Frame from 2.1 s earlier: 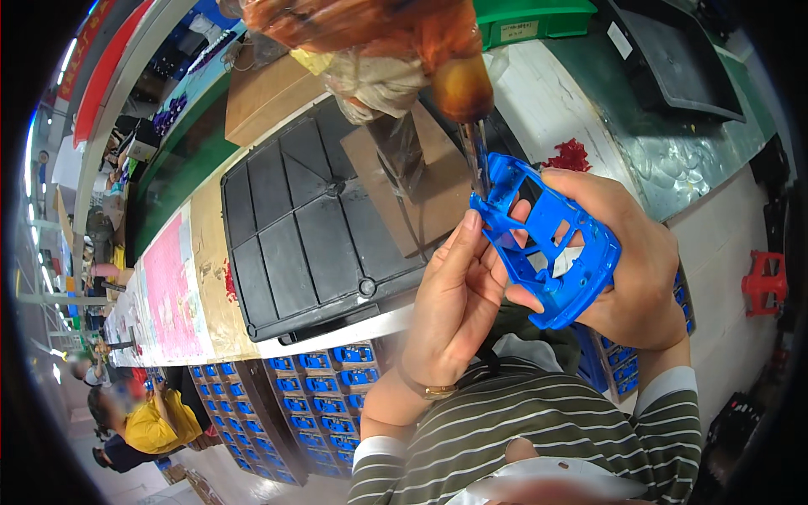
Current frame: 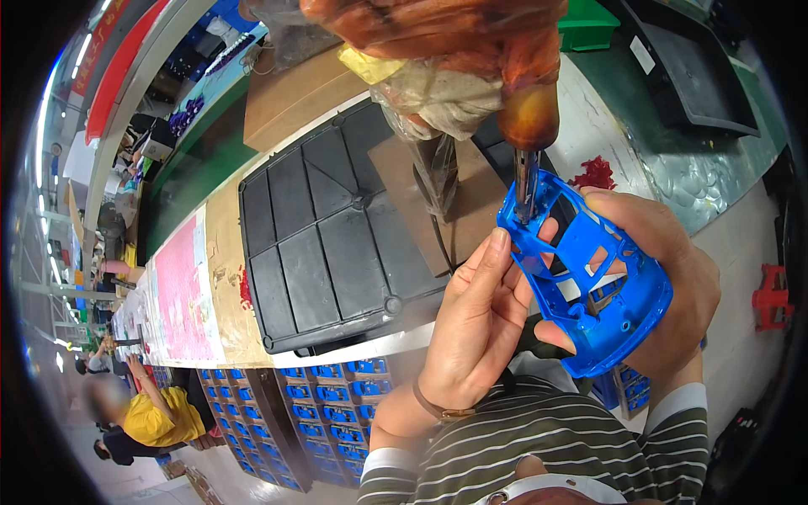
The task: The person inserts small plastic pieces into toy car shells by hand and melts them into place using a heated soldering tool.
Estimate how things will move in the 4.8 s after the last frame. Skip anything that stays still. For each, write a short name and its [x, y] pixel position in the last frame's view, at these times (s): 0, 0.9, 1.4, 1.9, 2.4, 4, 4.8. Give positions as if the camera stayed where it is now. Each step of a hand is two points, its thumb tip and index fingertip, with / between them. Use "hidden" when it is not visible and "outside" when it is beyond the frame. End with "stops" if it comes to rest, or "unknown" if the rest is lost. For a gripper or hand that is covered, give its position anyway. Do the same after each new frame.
blue toy car shell: [585, 269] [590, 270] [594, 274] [596, 279] [592, 281] [592, 289] [596, 291]
right hand: [542, 323]/[597, 200] [542, 326]/[602, 207] [539, 332]/[605, 204] [544, 339]/[606, 202] [539, 338]/[602, 201] [549, 345]/[602, 209] [545, 343]/[607, 201]

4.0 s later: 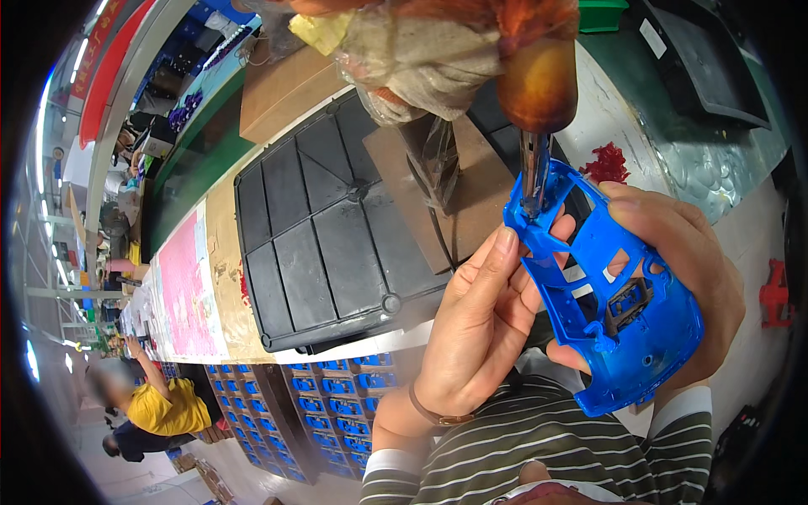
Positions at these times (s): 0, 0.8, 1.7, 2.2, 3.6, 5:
blue toy car shell: [603, 285] [608, 287] [622, 281] [543, 409] [403, 473] hidden
left hand: [502, 238]/[548, 217] [500, 232]/[545, 209] [546, 258]/[579, 235] [490, 382]/[516, 400] [387, 452]/[379, 462] [314, 364]/[318, 355]
right hand: [556, 354]/[622, 205] [552, 351]/[629, 196] [598, 346]/[659, 251] [523, 478]/[542, 409] [471, 403]/[434, 373] [640, 175]/[636, 157]

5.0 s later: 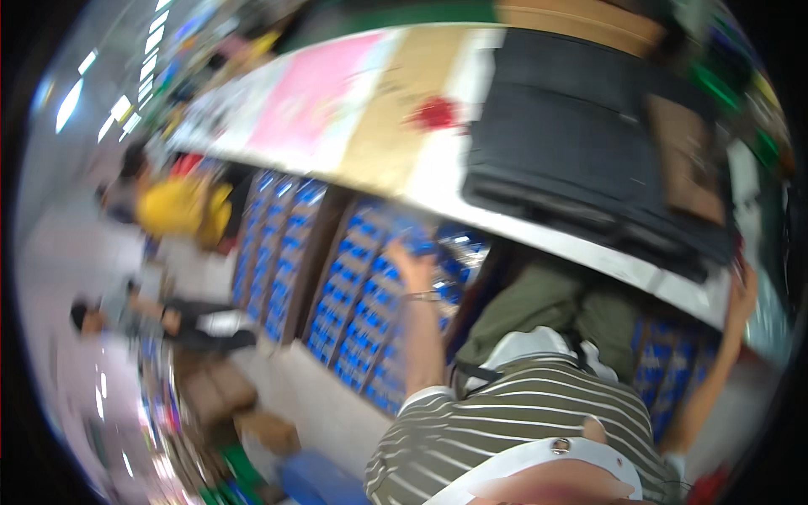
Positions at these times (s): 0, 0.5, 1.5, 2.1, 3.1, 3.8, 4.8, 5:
blue toy car shell: [412, 237] [485, 301] [654, 340] [669, 338] [670, 334] [664, 370] [694, 337] [725, 322]
small red plastic piece: hidden hidden [739, 293] hidden hidden [661, 375] hidden hidden
left hand: [400, 237]/[406, 232] [455, 304]/[500, 280] [650, 330]/[661, 320] [673, 311]/[679, 318] [673, 315]/[672, 313] [663, 333]/[678, 364] [685, 346]/[705, 289] [709, 290]/[712, 254]
right hand: [738, 273]/[742, 259] [739, 264]/[740, 254] [737, 300]/[742, 282] [717, 358]/[723, 348] [684, 361]/[697, 357] [661, 360]/[700, 326] [676, 366]/[716, 339] [710, 360]/[751, 325]

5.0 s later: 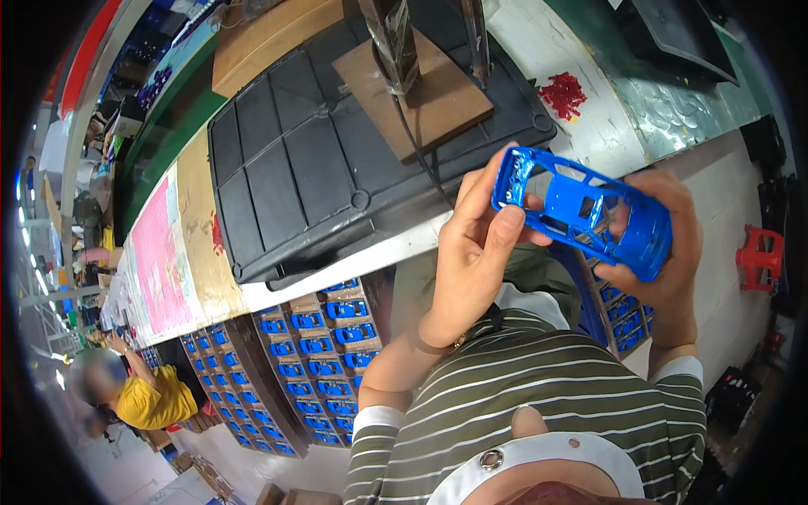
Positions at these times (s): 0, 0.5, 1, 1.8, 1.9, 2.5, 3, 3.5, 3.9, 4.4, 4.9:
blue toy car shell: [582, 211] [550, 104] [544, 95] [552, 94] [556, 94] [555, 98] [553, 99] [552, 96] [547, 92] [553, 95] [555, 98]
left hand: [518, 202]/[506, 149] [463, 123]/[504, 123] [460, 122]/[503, 121] [460, 123]/[508, 116] [461, 120]/[512, 115] [456, 120]/[504, 124] [457, 118]/[504, 125] [457, 116]/[501, 122] [454, 111]/[499, 122] [460, 111]/[507, 129] [456, 112]/[503, 130]
right hand: [595, 261]/[631, 181] [557, 146]/[584, 21] [545, 134]/[585, 9] [545, 147]/[615, 12] [552, 147]/[624, 14] [547, 166]/[623, 23] [547, 163]/[627, 31] [557, 175]/[631, 32] [539, 138]/[623, 28] [546, 150]/[640, 33] [547, 172]/[641, 37]

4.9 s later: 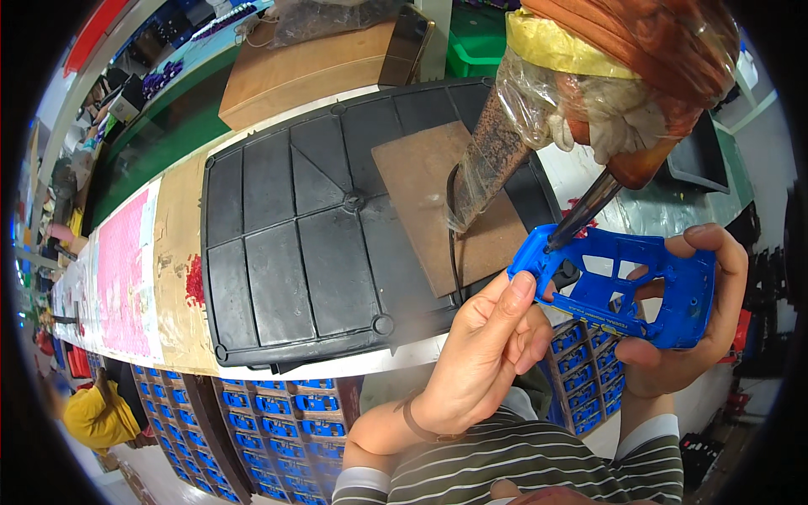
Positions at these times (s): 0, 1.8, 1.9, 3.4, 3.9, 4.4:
blue toy car shell: [615, 285] [553, 374] [545, 384] [469, 405] [490, 401] [503, 399]
small red plastic piece: hidden hidden hidden [494, 402] [509, 409] [520, 408]
small red plastic piece: hidden hidden hidden [378, 435] [454, 424] [472, 427]
left hand: [516, 268]/[550, 288] [465, 429]/[460, 389] [429, 424]/[414, 401] [362, 433]/[370, 428] [446, 422]/[449, 416] [463, 428]/[458, 420]
right hand: [608, 378]/[692, 227] [593, 390]/[531, 339] [581, 406]/[512, 352] [501, 449]/[452, 367] [507, 443]/[477, 364] [510, 438]/[491, 363]

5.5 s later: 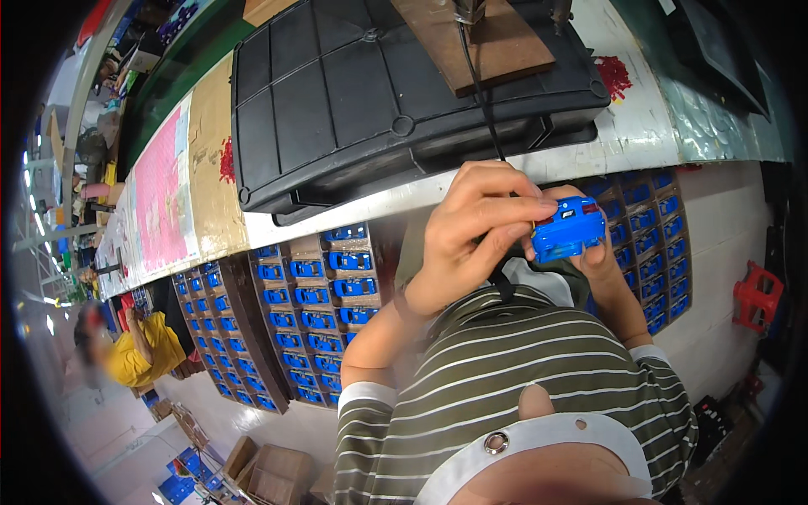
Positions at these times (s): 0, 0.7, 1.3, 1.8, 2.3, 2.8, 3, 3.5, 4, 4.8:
blue toy car shell: [568, 229] [601, 184] [629, 85] [632, 79] [621, 68] [627, 68] stops
left hand: [527, 229]/[544, 206] [553, 136]/[546, 115] [545, 58]/[570, 66] [542, 56]/[582, 67] [525, 49]/[571, 62] stops
right hand: [597, 258]/[533, 199] [587, 323]/[642, 136] [624, 148]/[678, 31] [617, 124]/[658, 5] [602, 111]/outside [608, 107]/outside [606, 107]/outside [605, 112]/outside stops

